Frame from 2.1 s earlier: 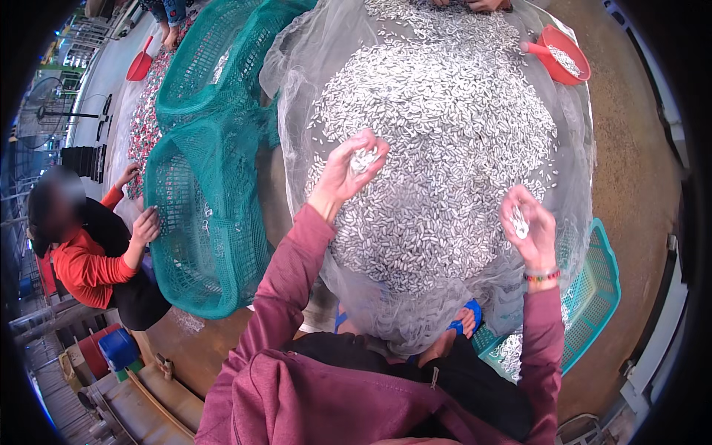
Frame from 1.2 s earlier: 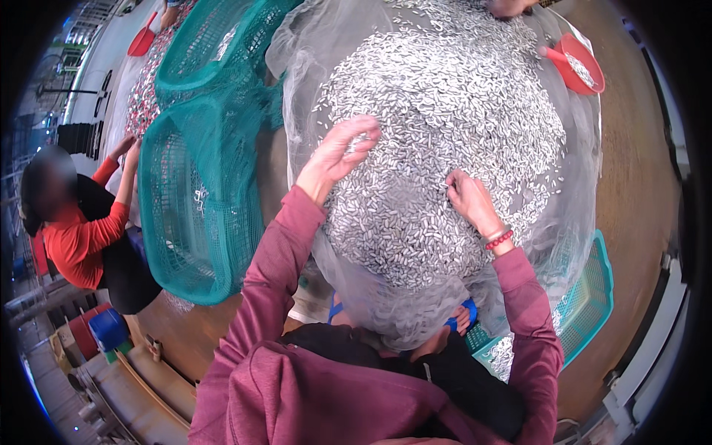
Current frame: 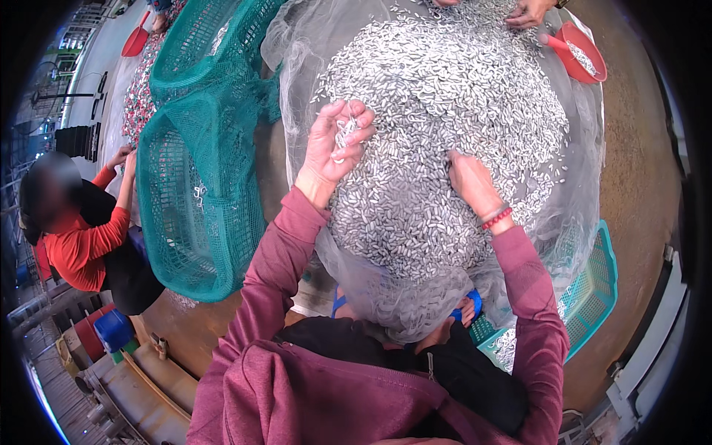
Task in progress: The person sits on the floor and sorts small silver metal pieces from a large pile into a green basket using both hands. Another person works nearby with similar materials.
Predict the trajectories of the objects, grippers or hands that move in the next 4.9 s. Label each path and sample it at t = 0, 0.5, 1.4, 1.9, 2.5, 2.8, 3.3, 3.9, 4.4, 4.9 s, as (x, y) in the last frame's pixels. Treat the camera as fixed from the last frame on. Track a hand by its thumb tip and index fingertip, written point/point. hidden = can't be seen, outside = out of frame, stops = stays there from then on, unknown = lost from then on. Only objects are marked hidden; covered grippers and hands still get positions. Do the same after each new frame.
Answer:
white mesh net sheet: (436, 156) (436, 156) (436, 156) (436, 156) (436, 156) (436, 156) (436, 156) (445, 157) (430, 160) (416, 139)
handful of small silver pieces: (345, 131) (342, 131) (299, 125) hidden hidden hidden hidden hidden hidden hidden
handful of small silver pieces: hidden hidden hidden (602, 253) (524, 251) (602, 315) hidden hidden hidden hidden
left hand: (338, 103)/(352, 114) (408, 150)/(405, 146) (340, 209)/(386, 151) unknown
right hand: (456, 168)/(456, 163) (490, 179)/(488, 169) unknown

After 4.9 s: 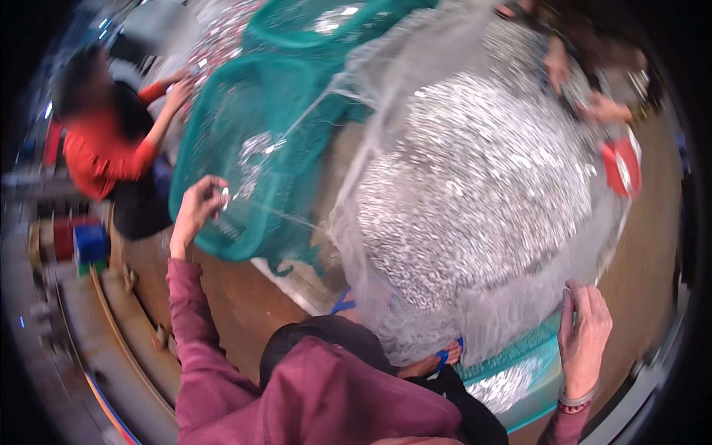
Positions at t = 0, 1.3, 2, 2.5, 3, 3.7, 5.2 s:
white mesh net sheet: (473, 189) (488, 207) (477, 208) stops
handful of small silver hooks: hidden hidden hidden (483, 214) (566, 223) (553, 269) hidden
left hand: (230, 197)/(229, 190) (391, 164)/(388, 154) (238, 149)/(235, 147) (211, 109)/(209, 99) outside (550, 228)/(553, 225) (468, 194)/(480, 195)
right hand: (572, 299)/(575, 287) (489, 284)/(489, 273) (459, 199)/(459, 198) (490, 195)/(477, 195) (583, 197)/(551, 167) (560, 249)/(554, 255) (497, 248)/(496, 244)

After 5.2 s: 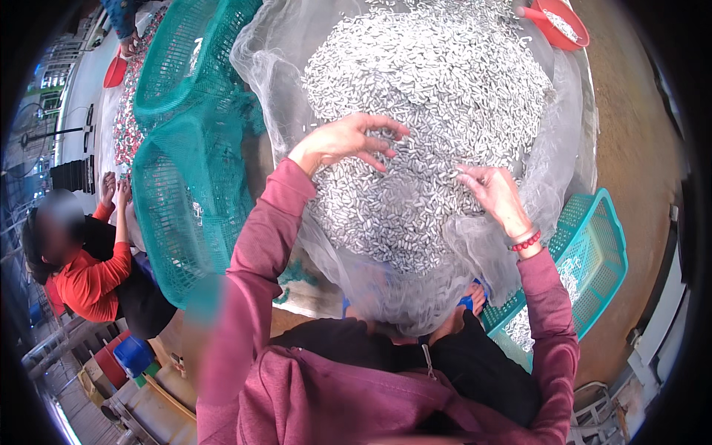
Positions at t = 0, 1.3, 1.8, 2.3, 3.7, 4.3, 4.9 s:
handful of small silver hooks: hidden (472, 140) (490, 158) (512, 185) hidden hidden hidden
left hand: (393, 141)/(410, 133) (404, 130)/(409, 122) (399, 123)/(397, 120) (394, 123)/(386, 121) (408, 176)/(411, 174) (375, 131)/(384, 124) (401, 156)/(400, 151)
right hand: (462, 175)/(461, 170) (467, 143)/(467, 141) (458, 163)/(467, 166) (514, 162)/(509, 163) (468, 132)/(484, 131) (433, 200)/(427, 195) (453, 149)/(460, 145)

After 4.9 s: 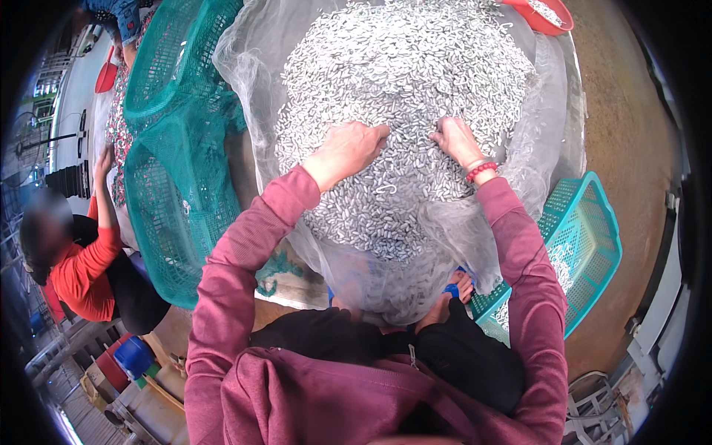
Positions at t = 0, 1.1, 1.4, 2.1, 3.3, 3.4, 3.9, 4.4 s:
handful of small silver hooks: hidden (454, 154) (432, 165) (486, 153) hidden hidden hidden hidden
left hand: (377, 145)/(376, 140) (399, 163)/(404, 160) (399, 158)/(397, 154) (422, 148)/(415, 143) (499, 137)/(521, 104) (507, 138)/(527, 103) (452, 161)/(459, 148) (396, 137)/(408, 131)
right hand: (433, 137)/(440, 133) (443, 145)/(433, 142) (422, 173)/(423, 164) (507, 133)/(471, 125) (547, 190)/(547, 185) (507, 154)/(507, 153) (524, 163)/(537, 138) (475, 160)/(477, 145)

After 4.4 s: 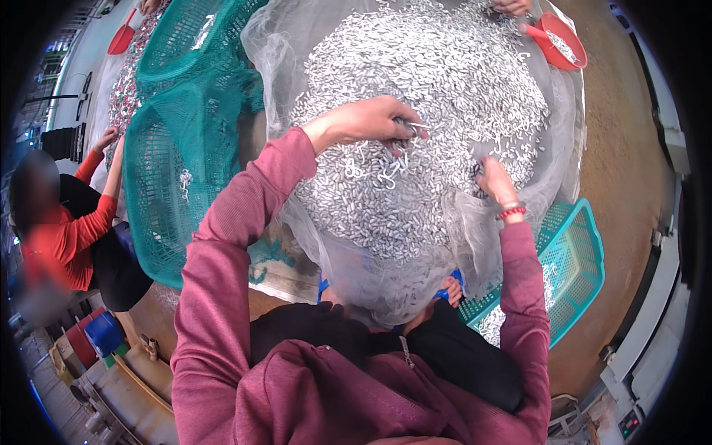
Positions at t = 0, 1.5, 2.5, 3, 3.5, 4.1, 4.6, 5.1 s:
handful of small silver hooks: (409, 128) (421, 144) (377, 154) hidden hidden (389, 130) stops
handful of small silver hooks: hidden hidden (434, 171) hidden hidden hidden (466, 166) (463, 170)
left hand: (415, 139)/(425, 136) (409, 138)/(413, 140) (389, 148)/(391, 148) (425, 164)/(423, 153) (414, 149)/(413, 153) (408, 114)/(410, 122) (413, 152)/(409, 144) (412, 144)/(405, 133)
right hand: (477, 175)/(480, 161) (428, 162)/(417, 145) (438, 166)/(436, 156) (452, 162)/(450, 153) (443, 159)/(447, 147) (431, 161)/(442, 166) (466, 169)/(462, 176) (449, 171)/(451, 171)

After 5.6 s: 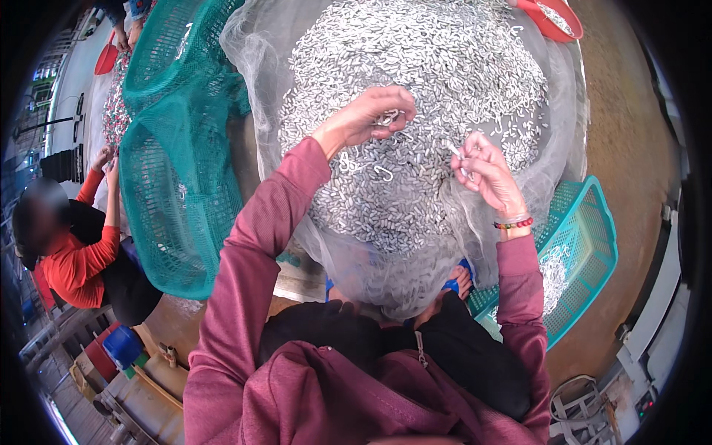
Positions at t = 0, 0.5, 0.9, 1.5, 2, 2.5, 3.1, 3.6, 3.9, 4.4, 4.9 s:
handful of small silver hooks: (386, 117) (390, 113) hidden hidden hidden hidden (322, 148) (320, 153) (318, 156) (333, 149) (320, 124)
handful of small silver hooks: (459, 159) (473, 153) (465, 133) (466, 144) (466, 155) (460, 159) (455, 163) (453, 163) (451, 163) (448, 162) (367, 164)
left hand: (409, 109)/(407, 117) (412, 129)/(411, 124) (416, 115)/(414, 121) (393, 131)/(385, 126) (382, 104)/(367, 128) (349, 122)/(342, 145) (333, 135)/(335, 147) (348, 162)/(346, 157) (319, 148)/(319, 145) (353, 153)/(345, 157) (327, 111)/(337, 119)
right hand: (462, 163)/(461, 151) (453, 154)/(448, 146) (469, 141)/(462, 128) (421, 131)/(422, 126) (469, 147)/(462, 144) (385, 174)/(396, 176) (440, 132)/(441, 144) (394, 153)/(398, 146) (414, 150)/(415, 154) (449, 141)/(448, 158) (372, 159)/(371, 156)

